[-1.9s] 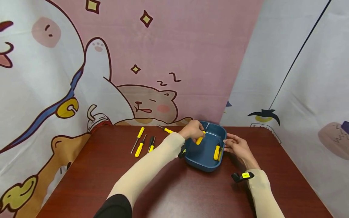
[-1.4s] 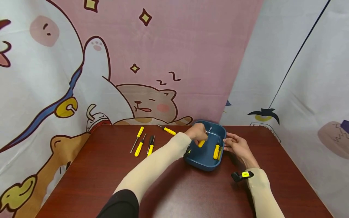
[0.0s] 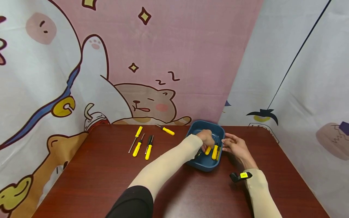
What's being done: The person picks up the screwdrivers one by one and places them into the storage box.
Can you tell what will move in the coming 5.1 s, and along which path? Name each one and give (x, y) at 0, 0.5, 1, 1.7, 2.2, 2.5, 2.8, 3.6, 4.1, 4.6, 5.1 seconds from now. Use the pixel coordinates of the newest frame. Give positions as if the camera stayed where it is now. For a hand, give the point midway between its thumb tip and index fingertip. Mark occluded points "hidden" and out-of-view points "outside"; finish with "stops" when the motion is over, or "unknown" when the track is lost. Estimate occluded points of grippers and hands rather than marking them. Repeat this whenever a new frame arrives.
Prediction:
left hand: (216, 145) (217, 146) (218, 146) (218, 146) (219, 145) (218, 144) (219, 140) (222, 137) (218, 133) (212, 129) unknown

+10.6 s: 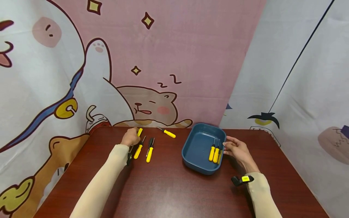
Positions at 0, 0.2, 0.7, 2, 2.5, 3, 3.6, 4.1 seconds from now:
long yellow-handled screwdriver: (137, 139) (137, 138) (138, 137) (148, 133) (152, 133) (158, 132) (167, 132) (174, 132)
left hand: (142, 135) (142, 134) (143, 132) (154, 128) (158, 127) (164, 127) (173, 126) (179, 126)

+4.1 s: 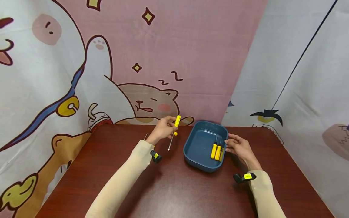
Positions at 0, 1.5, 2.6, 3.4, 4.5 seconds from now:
long yellow-handled screwdriver: (175, 130) (190, 133) (202, 137) (207, 139) (211, 144)
left hand: (181, 124) (197, 129) (209, 133) (214, 135) (217, 141)

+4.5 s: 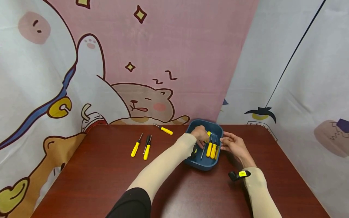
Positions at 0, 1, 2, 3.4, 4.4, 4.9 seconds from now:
left hand: (212, 140) (212, 139) (213, 139) (210, 133) (190, 131) (177, 131)

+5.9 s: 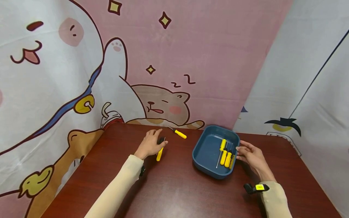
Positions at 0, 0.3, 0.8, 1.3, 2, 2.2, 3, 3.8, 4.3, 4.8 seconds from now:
yellow-handled screwdriver: hidden hidden (151, 145) (151, 146) (151, 145) (151, 145) (156, 142) (163, 140) (170, 139) (177, 139)
left hand: (168, 136) (163, 138) (159, 144) (156, 146) (156, 145) (156, 144) (160, 142) (169, 140) (175, 138) (181, 138)

